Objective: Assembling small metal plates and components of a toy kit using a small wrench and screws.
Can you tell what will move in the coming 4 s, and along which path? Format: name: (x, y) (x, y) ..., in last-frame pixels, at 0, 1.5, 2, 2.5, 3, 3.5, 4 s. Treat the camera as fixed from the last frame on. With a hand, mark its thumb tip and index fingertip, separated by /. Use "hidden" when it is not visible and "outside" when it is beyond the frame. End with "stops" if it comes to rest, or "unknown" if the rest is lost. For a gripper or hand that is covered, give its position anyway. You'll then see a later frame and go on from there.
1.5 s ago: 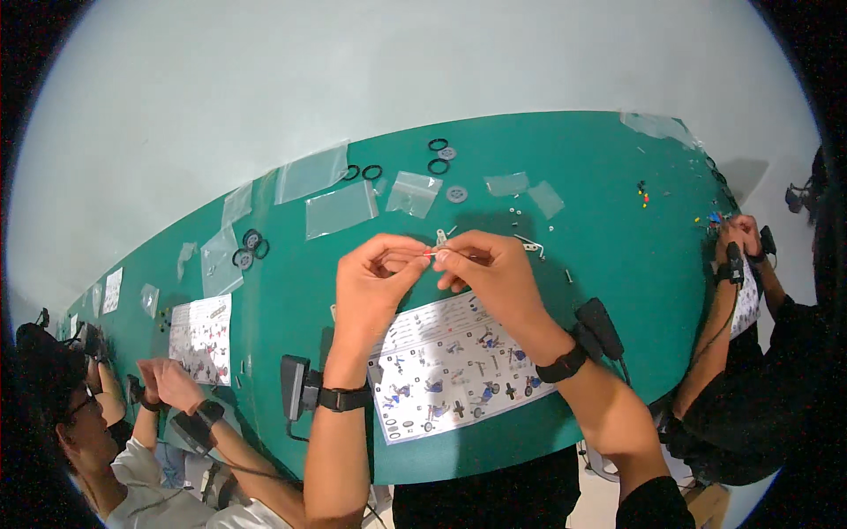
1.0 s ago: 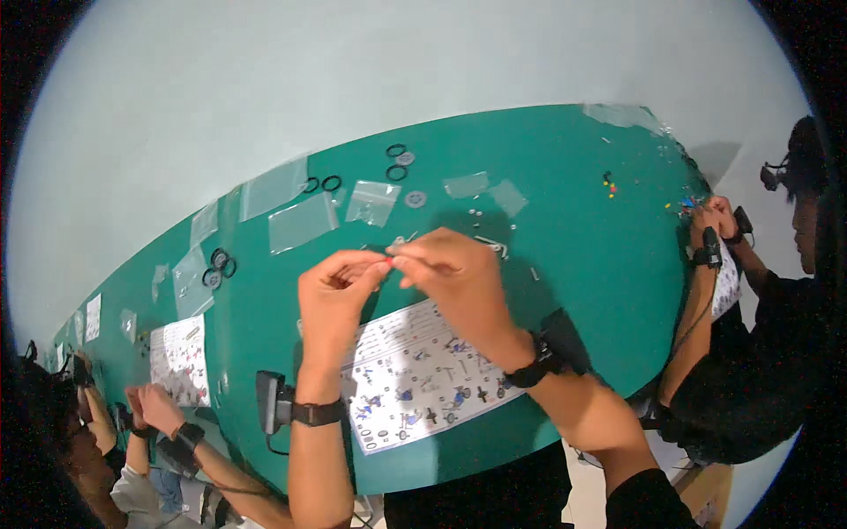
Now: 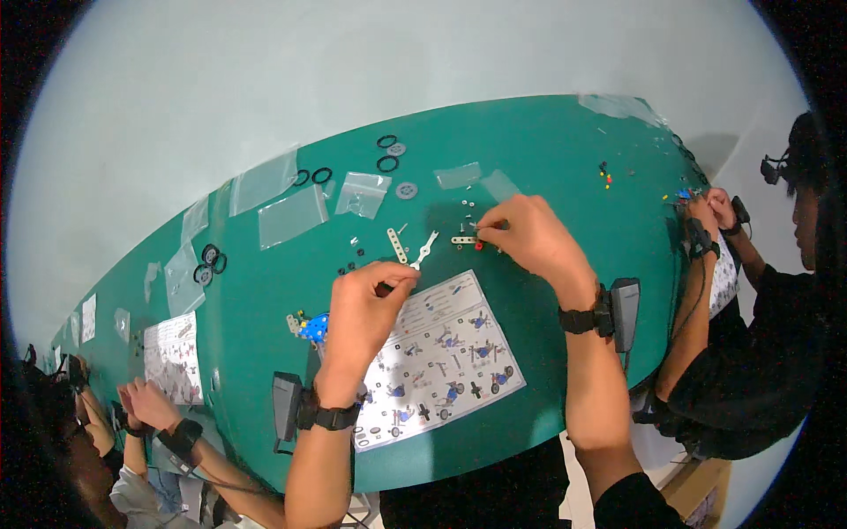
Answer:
small silver screw: (417, 275) (404, 265) (396, 259) (378, 256) (386, 259) (383, 260) (377, 264)
left hand: (407, 282)/(411, 276) (394, 266)/(399, 256) (387, 260)/(393, 249) (369, 256)/(377, 245) (376, 261)/(379, 252) (374, 261)/(377, 252) (379, 265)/(376, 256)
right hand: (490, 236)/(488, 230) (458, 212)/(461, 202) (428, 233)/(432, 228) (406, 246)/(392, 238) (401, 260)/(391, 255) (396, 260)/(392, 253) (392, 267)/(394, 257)

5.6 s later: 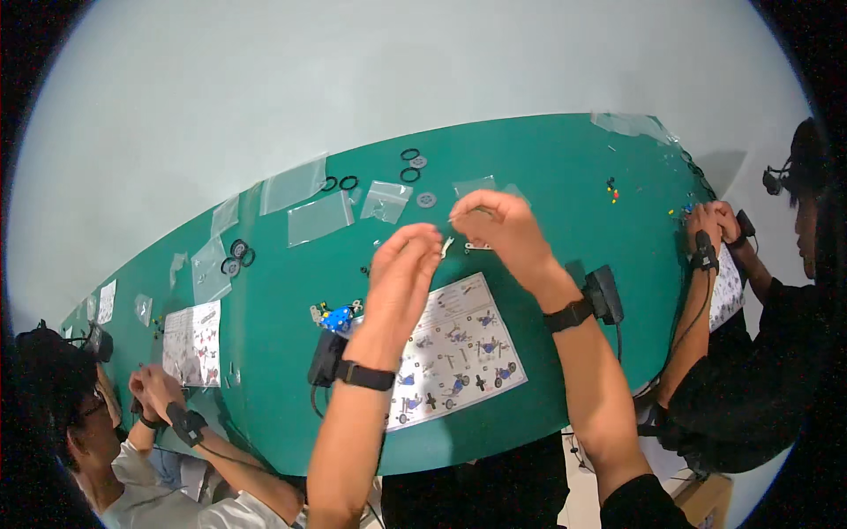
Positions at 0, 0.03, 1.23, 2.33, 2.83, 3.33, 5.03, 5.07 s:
small red plastic piece: (428, 238) (428, 238) (407, 261) (392, 262) (400, 262) (406, 261) (398, 261) (398, 261)
left hand: (441, 244)/(441, 237) (418, 236)/(420, 230) (404, 267)/(400, 256) (386, 261)/(388, 259) (392, 265)/(394, 254) (397, 261)/(399, 251) (393, 268)/(395, 252) (397, 270)/(397, 253)
right hand: (465, 220)/(462, 220) (454, 227)/(451, 227) (416, 267)/(415, 254) (457, 228)/(455, 224) (420, 259)/(414, 256) (425, 260)/(418, 256) (407, 271)/(413, 261) (408, 271)/(414, 261)

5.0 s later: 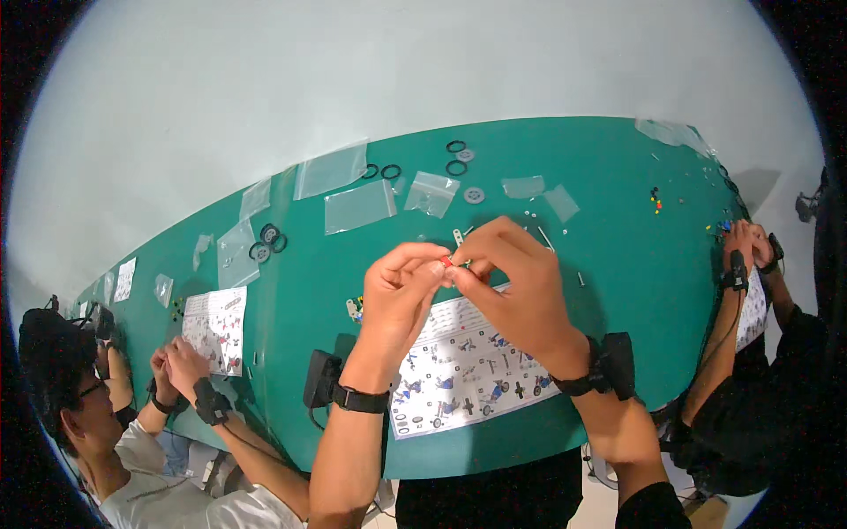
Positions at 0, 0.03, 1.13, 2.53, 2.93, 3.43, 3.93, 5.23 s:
small red plastic piece: (446, 261) (446, 260) (417, 265) (366, 246) (404, 280) (428, 298) (436, 298) (445, 257)
small metal angle bracket: hidden hidden hidden hidden hidden (440, 300) (450, 297) (453, 256)
small silver screw: hidden hidden (424, 260) (375, 246) hidden hidden hidden hidden
left hand: (440, 267)/(443, 250) (443, 269)/(445, 251) (414, 273)/(414, 263) (367, 252)/(362, 246) (405, 283)/(398, 276) (429, 306)/(423, 292) (434, 306)/(426, 290) (437, 252)/(453, 259)
right hand: (457, 272)/(464, 262) (458, 272)/(465, 262) (534, 249)/(536, 241) (476, 269)/(480, 261) (476, 267)/(481, 261) (454, 276)/(451, 276) (447, 294)/(446, 289) (456, 256)/(457, 250)

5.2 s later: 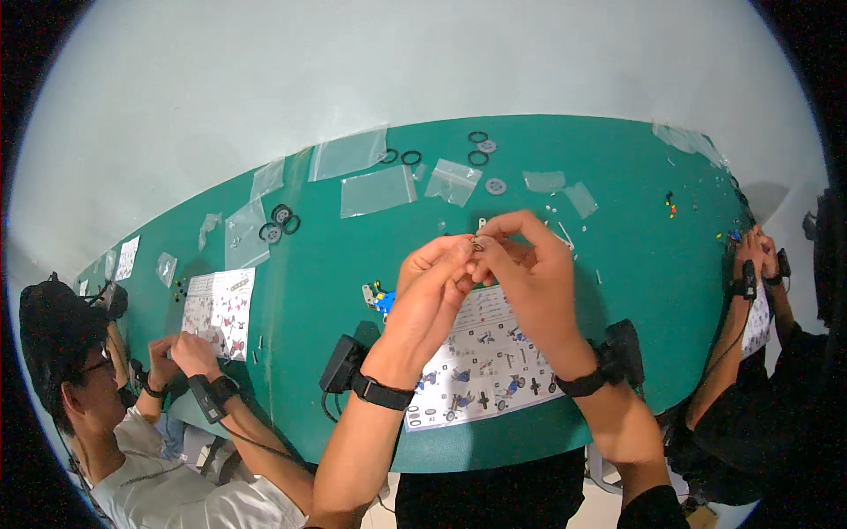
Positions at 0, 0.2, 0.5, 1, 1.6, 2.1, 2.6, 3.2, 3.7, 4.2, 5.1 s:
left hand: (461, 240)/(477, 249) (457, 242)/(473, 245) (460, 248)/(465, 246) (465, 253)/(467, 239) (473, 256)/(470, 244) (471, 257)/(469, 246) (456, 246)/(461, 238) (462, 251)/(468, 249) (464, 251)/(470, 248) (470, 255)/(469, 247) (469, 258)/(466, 249)
right hand: (482, 245)/(483, 240) (482, 246)/(482, 238) (486, 252)/(485, 239) (483, 254)/(485, 245) (488, 243)/(486, 252) (486, 240)/(486, 251) (484, 247)/(477, 235) (485, 257)/(484, 238) (487, 256)/(488, 241) (491, 254)/(490, 244) (500, 255)/(497, 249)

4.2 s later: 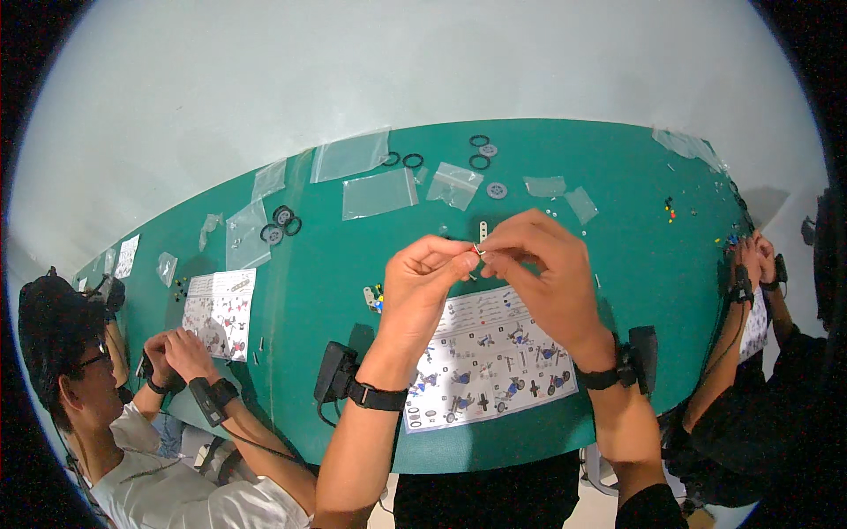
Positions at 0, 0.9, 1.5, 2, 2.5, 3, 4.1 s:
small red plastic piece: (475, 251) (477, 254) (473, 261) (477, 266) (437, 244) (398, 232) (462, 252)
small metal angle bracket: (480, 255) (482, 258) (479, 264) (483, 266) (444, 233) (400, 225) (467, 245)
thin metal screwdriver: (565, 236) (565, 236) (565, 236) (565, 236) (565, 236) (565, 236) (533, 226)
left hand: (471, 258)/(471, 250) (470, 261)/(468, 252) (473, 266)/(462, 257) (479, 273)/(473, 257) (436, 249)/(430, 235) (397, 238)/(393, 232) (463, 262)/(456, 247)
right hand: (492, 257)/(491, 247) (501, 258)/(498, 252) (493, 266)/(495, 255) (500, 264)/(498, 258) (547, 235)/(549, 232) (600, 262)/(609, 259) (548, 236)/(552, 234)

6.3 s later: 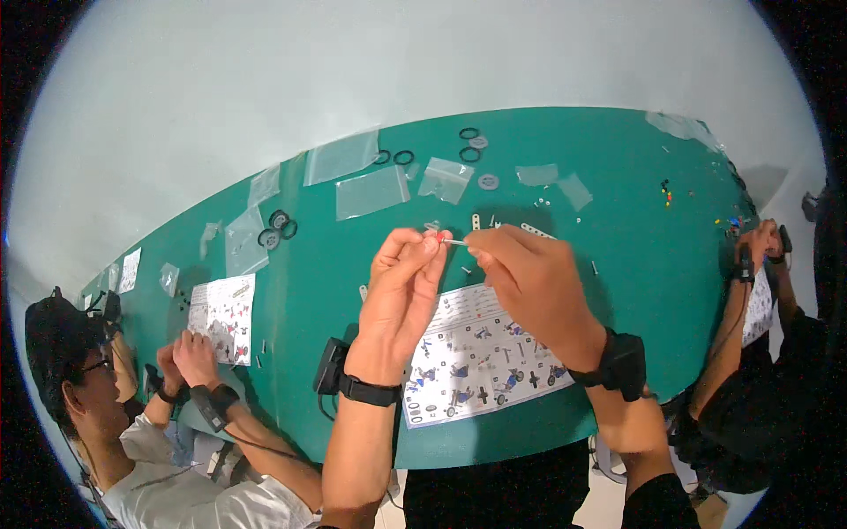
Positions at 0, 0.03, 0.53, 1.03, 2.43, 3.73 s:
small metal angle bracket: (433, 226) (433, 226) (438, 229) (437, 234) (432, 248) (435, 239)
left hand: (429, 241)/(418, 240) (429, 242)/(416, 239) (431, 239)/(425, 230) (431, 233)/(431, 218) (428, 241)/(420, 217) (437, 248)/(436, 229)
right hand: (492, 256)/(481, 241) (491, 256)/(481, 241) (476, 250)/(467, 255) stops

